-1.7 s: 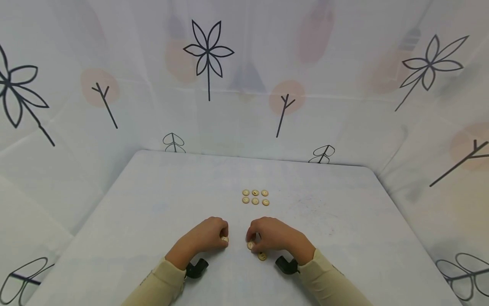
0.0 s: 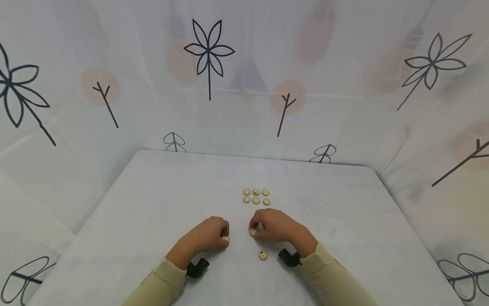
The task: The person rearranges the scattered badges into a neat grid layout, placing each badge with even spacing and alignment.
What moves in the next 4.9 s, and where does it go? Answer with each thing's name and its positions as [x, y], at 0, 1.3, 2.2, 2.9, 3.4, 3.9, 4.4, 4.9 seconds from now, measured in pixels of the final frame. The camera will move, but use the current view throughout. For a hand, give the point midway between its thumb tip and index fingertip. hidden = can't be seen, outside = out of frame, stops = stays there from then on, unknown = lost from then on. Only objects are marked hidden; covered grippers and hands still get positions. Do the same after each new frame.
round cream badge: [253, 232] [260, 216] [265, 210] stops
right hand: [259, 235] [267, 219] [272, 212] [273, 212] [273, 212] [274, 213] [273, 216] [272, 222]

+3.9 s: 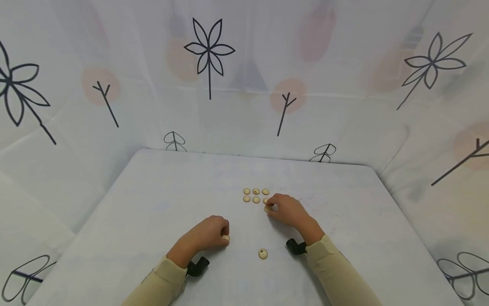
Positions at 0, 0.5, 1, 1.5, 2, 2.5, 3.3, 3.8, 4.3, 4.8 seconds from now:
round cream badge with dark mark: [263, 253] [263, 253] [263, 253] [263, 253] [263, 253] [263, 253] [262, 253] [262, 251] [261, 249] [258, 242]
right hand: [274, 212] [273, 215] [272, 221] [271, 228] [271, 237] [269, 247] [269, 255] [270, 254] [269, 252] [265, 245]

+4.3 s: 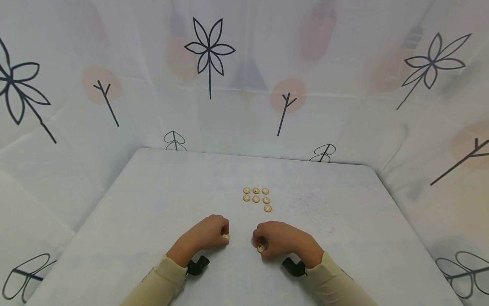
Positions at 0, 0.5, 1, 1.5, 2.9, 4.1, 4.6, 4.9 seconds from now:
round cream badge with dark mark: [261, 248] [258, 241] [257, 232] [256, 224] [256, 210] stops
right hand: [269, 251] [265, 244] [263, 236] [263, 227] [262, 212] stops

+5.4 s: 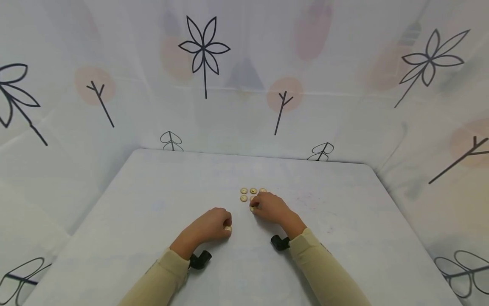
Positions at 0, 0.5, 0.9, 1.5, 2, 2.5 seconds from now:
round cream badge: [228, 229] [233, 222] [237, 216] [242, 210] [244, 207] hidden
left hand: [235, 231] [240, 225] [245, 218] [249, 211] [250, 209] unknown

